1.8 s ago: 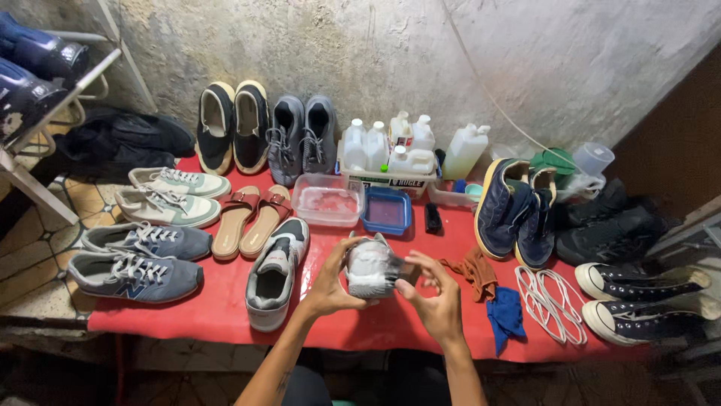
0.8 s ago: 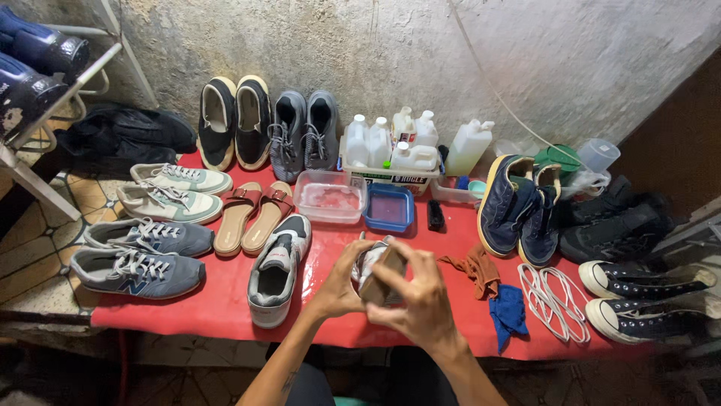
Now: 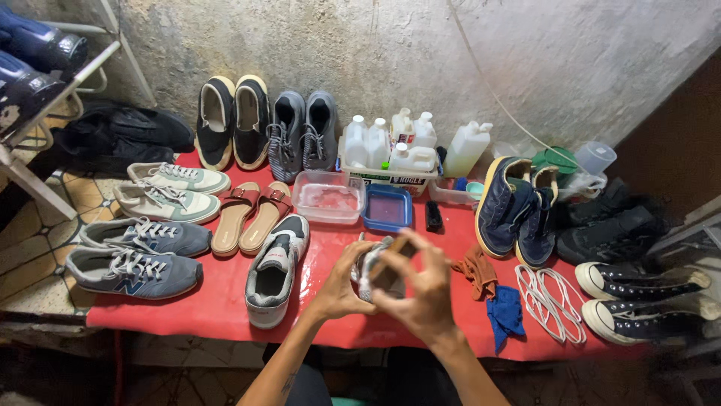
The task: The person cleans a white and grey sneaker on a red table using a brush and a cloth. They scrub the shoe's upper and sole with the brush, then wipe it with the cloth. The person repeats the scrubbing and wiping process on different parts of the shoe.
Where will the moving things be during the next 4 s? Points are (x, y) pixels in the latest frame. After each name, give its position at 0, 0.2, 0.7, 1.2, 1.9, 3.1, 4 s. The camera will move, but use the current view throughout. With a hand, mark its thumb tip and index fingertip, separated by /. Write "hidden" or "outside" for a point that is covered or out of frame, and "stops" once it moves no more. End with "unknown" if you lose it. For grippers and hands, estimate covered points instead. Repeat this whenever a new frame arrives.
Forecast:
wooden scrub brush: (392, 263) (429, 255) (421, 283) (432, 284) stops
orange cloth: (477, 271) (477, 271) (477, 271) (461, 265) (414, 261) (396, 248) (399, 258)
right hand: (376, 287)/(382, 254) (417, 267)/(442, 253) (406, 295)/(429, 285) (473, 272)/(477, 257) (410, 278)/(407, 269) (361, 291)/(354, 276) (369, 297)/(357, 287)

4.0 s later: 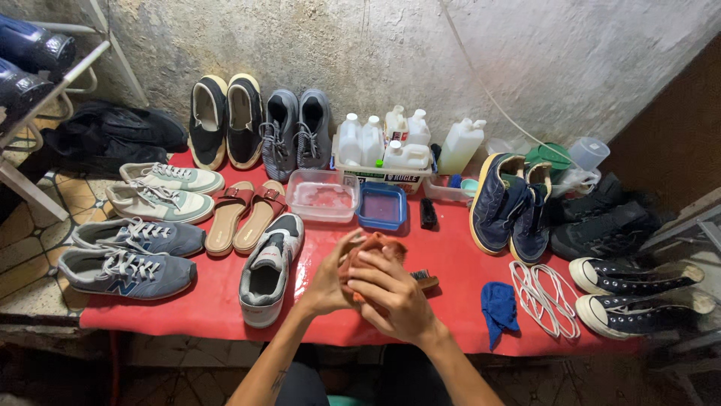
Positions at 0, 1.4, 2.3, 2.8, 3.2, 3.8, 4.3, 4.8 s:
orange cloth: (374, 254) (394, 262) (392, 263) (390, 254) stops
left hand: (371, 300)/(363, 233) (375, 301)/(362, 240) (368, 290)/(355, 227) (371, 287)/(375, 250) (367, 290)/(365, 239) (371, 292)/(361, 230) (371, 295)/(357, 233) (372, 301)/(371, 247)
right hand: (360, 295)/(348, 284) (399, 286)/(398, 270) (395, 276)/(388, 266) (345, 302)/(350, 288) (349, 299)/(343, 277) (359, 285)/(349, 263) (393, 280)/(391, 263) (340, 291)/(347, 277)

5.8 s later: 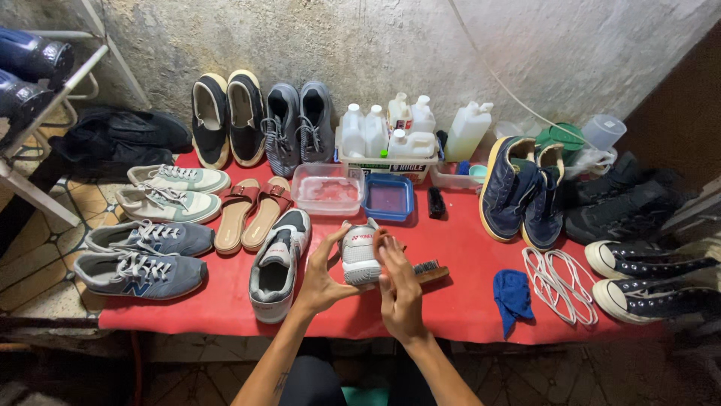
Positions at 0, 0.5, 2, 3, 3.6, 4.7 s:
white and grey sneaker: (360, 254) (362, 255) (370, 259) (364, 259) hidden (370, 276)
orange cloth: (384, 246) (381, 264) (392, 271) (383, 261) (383, 246) (369, 314)
left hand: (372, 289)/(349, 227) (372, 288)/(356, 225) (378, 290)/(362, 231) (373, 294)/(360, 233) (374, 295)/(360, 230) (356, 329)/(340, 264)
right hand: (382, 275)/(381, 247) (387, 286)/(376, 263) (393, 289)/(393, 265) (377, 278)/(365, 258) (348, 287)/(343, 267) (377, 327)/(373, 306)

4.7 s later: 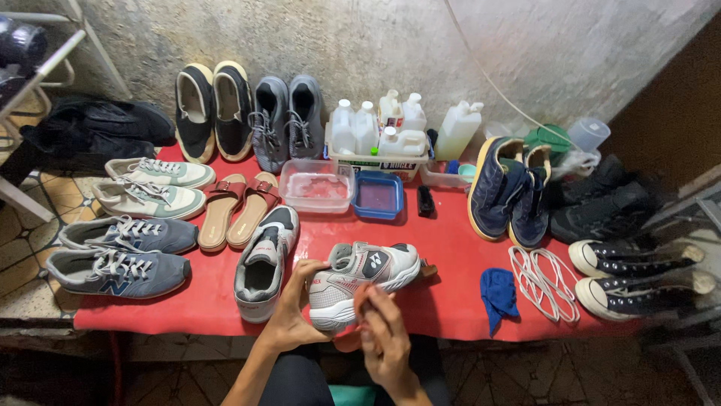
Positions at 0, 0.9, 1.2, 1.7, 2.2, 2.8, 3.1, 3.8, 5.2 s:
white and grey sneaker: (360, 277) (360, 272) (363, 267) (362, 263) (362, 255) (359, 247) stops
wooden scrub brush: (427, 271) (427, 271) (427, 271) (427, 271) (427, 271) (414, 271) (405, 269) (369, 179) (360, 190)
orange cloth: (358, 316) (395, 315) (421, 284) (440, 270) (449, 266) (459, 262) stops
left hand: (345, 331)/(330, 265) (368, 319)/(349, 247) (347, 292)/(343, 235) (343, 294)/(339, 241) (347, 286)/(340, 236) (355, 278)/(334, 226) (356, 271)/(331, 228) (354, 273)/(339, 236) (349, 284)/(332, 240)
right hand: (367, 330)/(363, 308) (396, 285)/(405, 263) (408, 278)/(416, 261) (459, 244)/(454, 241) (438, 247)/(449, 239) (401, 277)/(440, 262) (400, 280)/(422, 257) (379, 195)/(376, 180) (383, 215)/(383, 193)

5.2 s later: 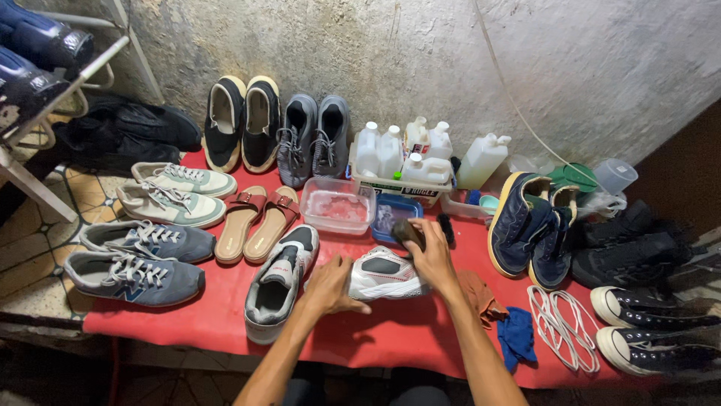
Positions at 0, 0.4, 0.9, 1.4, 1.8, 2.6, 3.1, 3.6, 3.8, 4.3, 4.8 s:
white and grey sneaker: (381, 276) (378, 283) (385, 284) (381, 286) (385, 287) (391, 287) (382, 289) (385, 286) stops
wooden scrub brush: (408, 235) (404, 272) (428, 286) (405, 295) (428, 289) (380, 295) (407, 299) (414, 307) (440, 296) (424, 305) (427, 301)
left hand: (366, 313)/(352, 265) (373, 317)/(361, 275) (371, 317)/(360, 275) (367, 318)/(362, 273) (370, 322)/(367, 277) (360, 328)/(366, 276) (357, 324)/(367, 277) (359, 324)/(369, 274) (357, 320)/(368, 271) (372, 321)/(366, 280) (367, 320)/(365, 277)
right hand: (407, 244)/(409, 222) (406, 283)/(401, 261) (411, 278)/(421, 270) (380, 297)/(392, 281) (410, 281)/(423, 271) (358, 300)/(362, 280) (385, 298)/(391, 284) (379, 312)/(408, 278) (411, 296)/(444, 274) (394, 317)/(423, 281) (399, 314)/(416, 284)

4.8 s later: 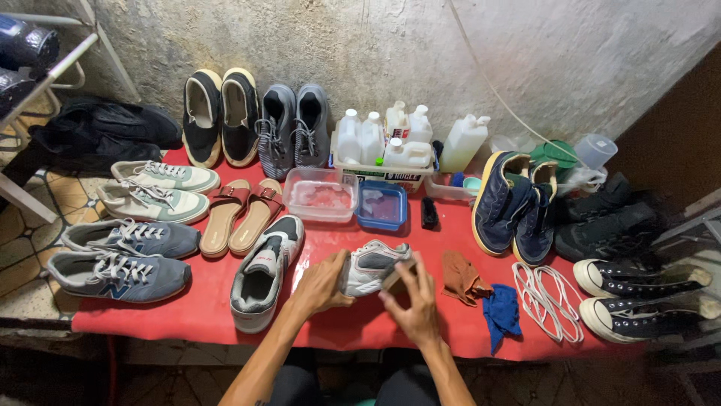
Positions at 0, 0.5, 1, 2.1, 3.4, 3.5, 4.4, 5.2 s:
wooden scrub brush: (399, 276) (403, 280) (408, 271) (387, 280) (409, 272) (424, 267) (386, 267) (389, 262)
right hand: (381, 295)/(396, 265) (384, 298)/(396, 271) (391, 285)/(404, 263) (365, 295)/(384, 275) (392, 289)/(411, 267) (409, 271)/(432, 257) (367, 283)/(387, 262) (367, 268)/(389, 250)

